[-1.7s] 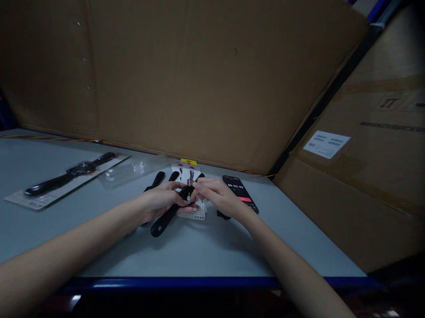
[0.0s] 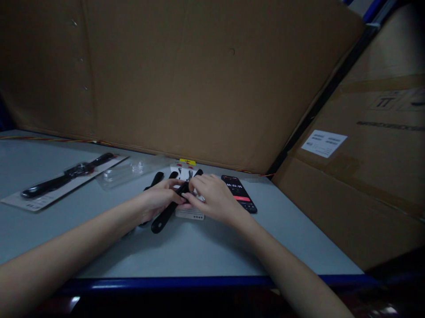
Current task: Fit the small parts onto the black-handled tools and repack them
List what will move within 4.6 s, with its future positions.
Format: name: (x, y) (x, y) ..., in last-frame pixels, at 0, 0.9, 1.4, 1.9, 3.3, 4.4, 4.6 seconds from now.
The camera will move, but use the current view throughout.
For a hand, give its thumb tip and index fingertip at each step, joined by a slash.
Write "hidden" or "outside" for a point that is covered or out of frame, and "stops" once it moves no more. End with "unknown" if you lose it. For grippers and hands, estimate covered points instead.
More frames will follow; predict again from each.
right hand: (186, 194)/(193, 194) (189, 190)/(194, 200) (193, 192)/(191, 191) (190, 195)/(196, 197) (195, 193)/(187, 196) (197, 196)/(184, 193) (197, 197)/(188, 193)

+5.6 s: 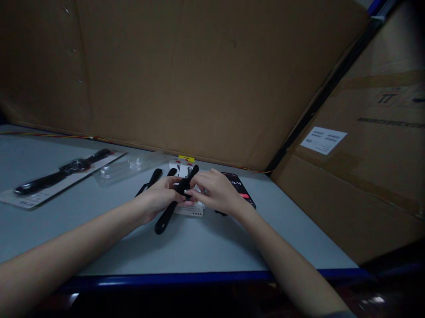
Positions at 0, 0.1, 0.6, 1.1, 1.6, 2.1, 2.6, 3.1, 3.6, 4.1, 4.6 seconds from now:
black two-handled spokeshave: (181, 189) (182, 189) (181, 189) (181, 189) (181, 190) (182, 190) (182, 191) (182, 187) (182, 189) (182, 185) (188, 183)
right hand: (190, 192)/(193, 191) (188, 192)/(195, 196) (189, 193)/(193, 191) (190, 191)/(192, 188) (188, 191)/(189, 195) (188, 189)/(194, 198) (190, 194)/(193, 193) (190, 185)/(195, 195) (188, 194)/(190, 193) (186, 189)/(189, 192) (201, 167)/(207, 174)

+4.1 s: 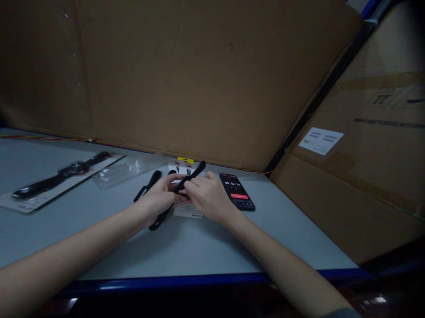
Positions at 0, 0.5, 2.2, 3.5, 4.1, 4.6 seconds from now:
black two-handled spokeshave: (181, 187) (188, 185) (203, 176) (189, 184) (171, 179) (160, 172)
clear plastic blister shell: (128, 169) (128, 169) (137, 148) (186, 192) (167, 182) (157, 173)
left hand: (190, 201)/(190, 177) (195, 202)/(197, 180) (137, 152)/(134, 150) (191, 198)/(196, 179) (181, 178)/(180, 175) (168, 171)/(171, 171)
right hand: (186, 191)/(189, 194) (201, 169)/(206, 175) (221, 160)/(217, 167) (217, 159)/(213, 165) (220, 191)/(221, 185) (198, 212)/(191, 185)

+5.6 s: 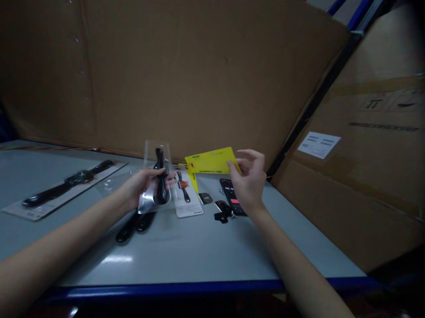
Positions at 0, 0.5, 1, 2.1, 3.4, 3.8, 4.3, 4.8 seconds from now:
black two-handled spokeshave: (160, 176) (161, 177) (164, 198) (170, 205) (171, 204) (171, 209) (142, 236) hidden
clear plastic blister shell: (157, 177) (158, 177) (157, 203) (163, 216) (163, 217) (161, 220) (143, 248) (169, 210)
yellow and white backing card: (212, 162) (220, 147) (170, 175) (243, 150) (224, 159) (229, 169) (183, 199) (169, 209)
left hand: (166, 174)/(173, 173) (169, 178)/(167, 172) (178, 183)/(182, 178) (177, 210)/(188, 194) (177, 210)/(188, 193) (179, 215)/(191, 202) (185, 199)/(188, 204) (184, 199)/(189, 202)
right hand: (233, 164)/(242, 152) (246, 163)/(256, 160) (193, 192)/(200, 183) (228, 168)/(226, 162) (216, 178)/(215, 169) (253, 153)/(246, 151) (213, 173)/(213, 165) (204, 177)/(203, 162)

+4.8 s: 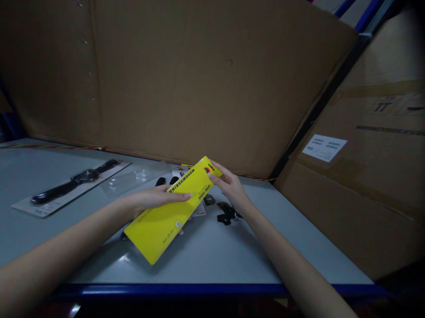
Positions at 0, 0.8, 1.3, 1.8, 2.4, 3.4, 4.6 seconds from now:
black two-handled spokeshave: hidden hidden hidden (134, 144) (101, 166) stops
black two-handled spokeshave: (159, 184) (159, 184) (159, 184) (159, 184) (159, 184) hidden (187, 197)
clear plastic blister shell: (175, 210) (192, 191) (189, 196) (137, 144) (102, 167) (97, 172) (97, 172)
yellow and white backing card: (175, 208) (195, 185) (191, 192) (142, 147) (106, 170) (97, 176) (97, 176)
flat slotted metal blade: (209, 200) (209, 200) (209, 200) (209, 200) (209, 200) (209, 197) (196, 196)
left hand: (189, 199)/(194, 203) (178, 201)/(184, 192) (181, 204)/(186, 196) (126, 155)/(129, 140) (107, 172)/(94, 165) unknown
right hand: (209, 178)/(208, 162) (227, 169)/(230, 166) (222, 173)/(228, 169) (229, 163)/(228, 160) (228, 164)/(225, 161) (207, 201)/(210, 191) (193, 198)/(187, 188)

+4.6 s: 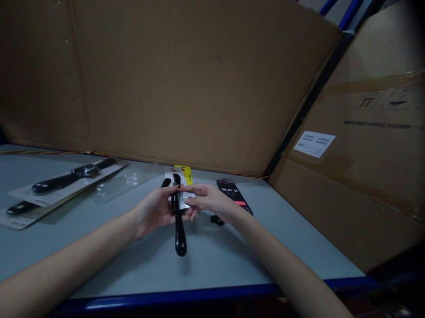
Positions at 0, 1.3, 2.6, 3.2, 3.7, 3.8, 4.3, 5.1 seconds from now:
black two-handled spokeshave: (177, 202) (172, 205) (176, 210) (180, 213) (179, 210) stops
flat slotted metal blade: (187, 200) (177, 203) (180, 211) (184, 214) (185, 211) (185, 209) (184, 208) hidden
small black blade cap: hidden (218, 221) (192, 199) (185, 207) (184, 205) (182, 205) (181, 209) (180, 209)
left hand: (183, 190)/(192, 192) (180, 198)/(182, 188) (184, 198)/(190, 194) (187, 200)/(196, 199) (184, 198)/(192, 194) (184, 197)/(191, 194) (184, 199)/(192, 196) (183, 202)/(190, 194)
right hand: (184, 202)/(179, 191) (222, 217)/(217, 205) (188, 195)/(191, 192) (184, 202)/(187, 201) (183, 197)/(187, 195) (186, 195)/(189, 193) (187, 220)/(183, 202) (187, 216)/(177, 201)

